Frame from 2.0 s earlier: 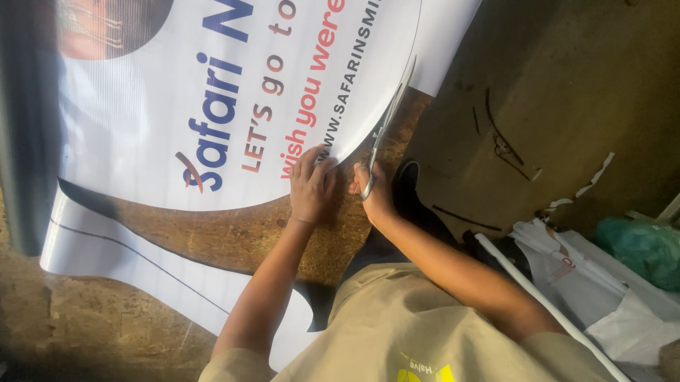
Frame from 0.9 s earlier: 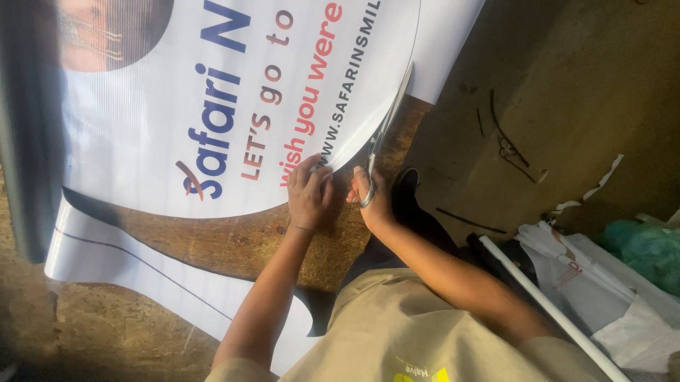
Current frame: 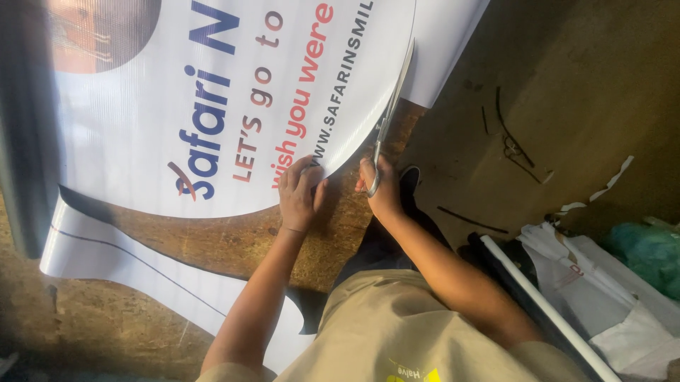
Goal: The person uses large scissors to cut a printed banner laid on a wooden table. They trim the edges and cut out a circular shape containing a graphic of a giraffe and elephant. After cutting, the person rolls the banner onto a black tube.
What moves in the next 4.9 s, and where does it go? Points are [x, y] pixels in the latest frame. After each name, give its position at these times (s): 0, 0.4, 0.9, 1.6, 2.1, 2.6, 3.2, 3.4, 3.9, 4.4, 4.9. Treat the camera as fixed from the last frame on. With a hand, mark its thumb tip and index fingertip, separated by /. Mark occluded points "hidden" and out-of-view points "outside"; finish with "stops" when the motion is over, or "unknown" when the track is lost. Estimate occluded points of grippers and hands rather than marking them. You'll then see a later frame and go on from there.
large metal scissors: [384, 125] [383, 130] [388, 135] [390, 99] [398, 101] [402, 99] [407, 84] [409, 83] [414, 56] [417, 52] [425, 18]
left hand: [326, 179]/[319, 170] [318, 125]/[310, 116] [331, 59]/[298, 41] [332, 63]/[295, 46] [335, 63]/[296, 47] [336, 63]/[297, 47] [337, 65]/[299, 49] [337, 65]/[299, 49] [337, 66]/[300, 50] [337, 66]/[302, 51] [339, 67]/[300, 55]
right hand: [361, 161]/[363, 176] [362, 160]/[362, 175] [370, 168]/[374, 182] [370, 132]/[375, 150] [381, 139]/[383, 155] [389, 133]/[393, 149] [396, 121]/[398, 135] [398, 121]/[403, 135] [402, 100]/[408, 113] [411, 94]/[420, 108] [415, 66]/[423, 83]

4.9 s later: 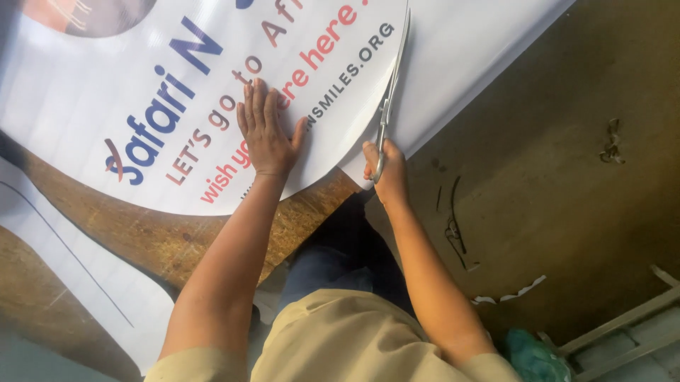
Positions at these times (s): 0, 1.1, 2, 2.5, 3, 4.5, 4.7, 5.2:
large metal scissors: [386, 110] [402, 89] [416, 72] [419, 70] [427, 44] outside outside outside
left hand: [305, 114]/[274, 89] [311, 122]/[280, 95] outside outside outside outside stops
right hand: [364, 145]/[366, 161] [385, 128]/[388, 143] [407, 113]/[415, 126] [412, 110]/[417, 122] [420, 85]/[432, 98] [440, 20]/[455, 33] [437, 3]/[454, 18] outside

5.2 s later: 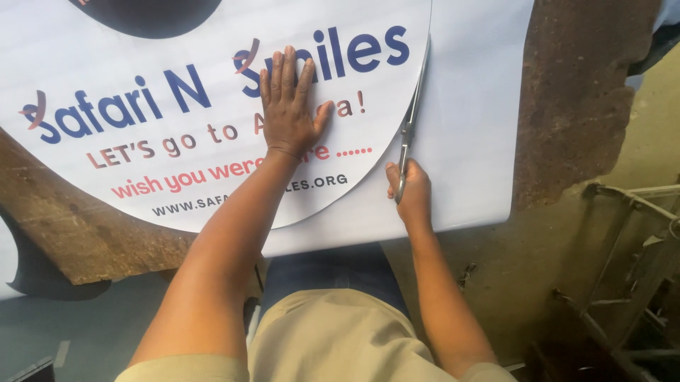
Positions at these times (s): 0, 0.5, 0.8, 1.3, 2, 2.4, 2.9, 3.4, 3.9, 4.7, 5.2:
large metal scissors: [407, 133] [413, 123] [418, 109] [429, 90] [440, 64] [445, 44] [447, 18] [454, 5] outside outside outside
white printed safari banner: [223, 83] [223, 83] [223, 83] [223, 83] [223, 83] [223, 83] [223, 83] [223, 83] [223, 83] [223, 83] [231, 58]
left hand: [328, 99]/[311, 61] [331, 100]/[311, 62] [332, 103]/[312, 60] [332, 104]/[314, 61] [334, 105]/[316, 62] [334, 107]/[317, 64] [336, 110]/[318, 66] [336, 111]/[319, 67] [336, 111]/[319, 66] [340, 111]/[323, 65] [347, 101]/[325, 59]
right hand: [390, 165]/[396, 182] [399, 156]/[407, 174] [405, 148]/[406, 161] [416, 132]/[419, 145] [428, 110]/[434, 125] [434, 91]/[442, 106] [439, 68]/[448, 84] [448, 51]/[456, 66] [449, 35]/[464, 52] [460, 1]/[477, 13] outside/[483, 8]

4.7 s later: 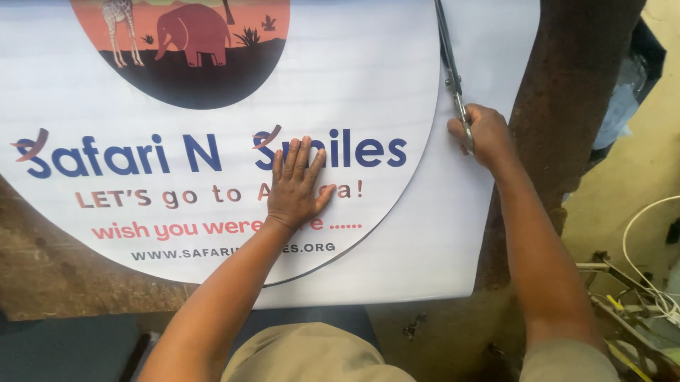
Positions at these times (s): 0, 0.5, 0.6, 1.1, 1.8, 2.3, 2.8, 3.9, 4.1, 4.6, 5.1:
large metal scissors: [454, 85] [458, 79] [461, 80] [471, 79] [447, 116] [451, 113] [451, 122] [444, 90] [444, 87] [447, 87] [449, 61]
white printed safari banner: [236, 132] [238, 125] [240, 124] [247, 114] [218, 85] [188, 38] hidden outside stops
left hand: [334, 186]/[327, 150] [343, 181]/[330, 147] [345, 181]/[330, 147] [284, 146]/[259, 113] [268, 183]/[248, 144] outside unknown
right hand: [446, 123]/[457, 133] [459, 122]/[462, 132] [459, 124]/[465, 132] [464, 128]/[471, 130] [428, 142]/[442, 158] [420, 141]/[447, 158] [428, 149]/[448, 164] [437, 119]/[455, 129] [437, 119]/[458, 128] [443, 118]/[467, 127] [446, 92]/[471, 101]

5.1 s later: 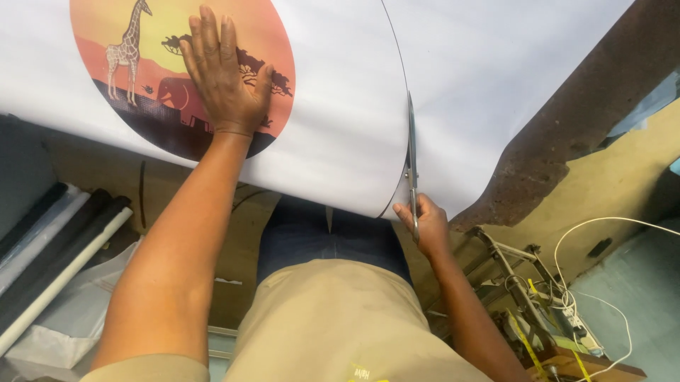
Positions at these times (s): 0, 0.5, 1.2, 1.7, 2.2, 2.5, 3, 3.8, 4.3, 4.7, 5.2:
large metal scissors: [412, 175] [414, 174] [419, 158] [423, 142] [425, 120] [426, 121] [427, 98] [431, 73] [429, 52] [424, 25] outside
left hand: [270, 58]/[226, 16] [272, 62]/[230, 19] [274, 61]/[232, 18] [276, 61]/[234, 18] [278, 62]/[235, 19] [278, 64]/[235, 20] [280, 64]/[237, 22] [282, 65]/[239, 22] [288, 71]/[244, 24] stops
right hand: [396, 204]/[412, 216] [403, 204]/[413, 215] [408, 189]/[425, 202] [413, 172]/[432, 186] [414, 155]/[437, 167] [416, 155]/[438, 167] [418, 137]/[443, 148] [432, 113]/[453, 123] [431, 99]/[450, 105] [427, 77]/[449, 81] [419, 53]/[443, 57]

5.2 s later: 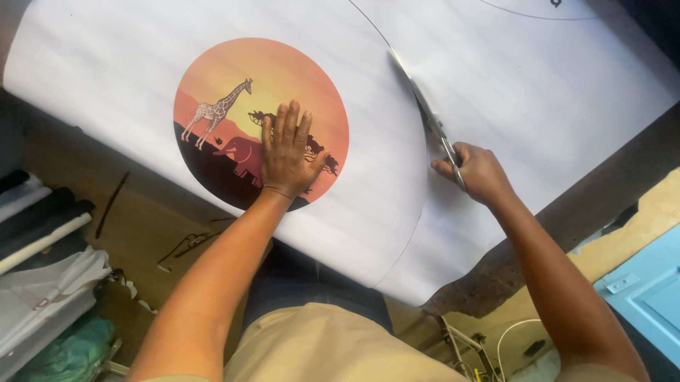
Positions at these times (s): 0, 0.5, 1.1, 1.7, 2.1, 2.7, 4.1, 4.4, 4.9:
large metal scissors: [438, 127] [433, 114] [429, 88] [426, 70] [423, 60] [422, 52] [421, 65] [417, 47] [414, 40]
left hand: [329, 151]/[310, 111] [332, 152]/[313, 112] [334, 153]/[314, 114] [336, 154]/[316, 115] [339, 153]/[318, 114] [341, 152]/[321, 112] [286, 23]/outside [291, 23]/outside [292, 22]/outside
right hand: [435, 164]/[451, 172] [433, 153]/[452, 159] [436, 129]/[454, 135] [438, 110]/[456, 114] [441, 101]/[453, 106] [441, 92]/[455, 95] [427, 101]/[439, 94] [432, 86]/[438, 81] [438, 74]/[448, 71]

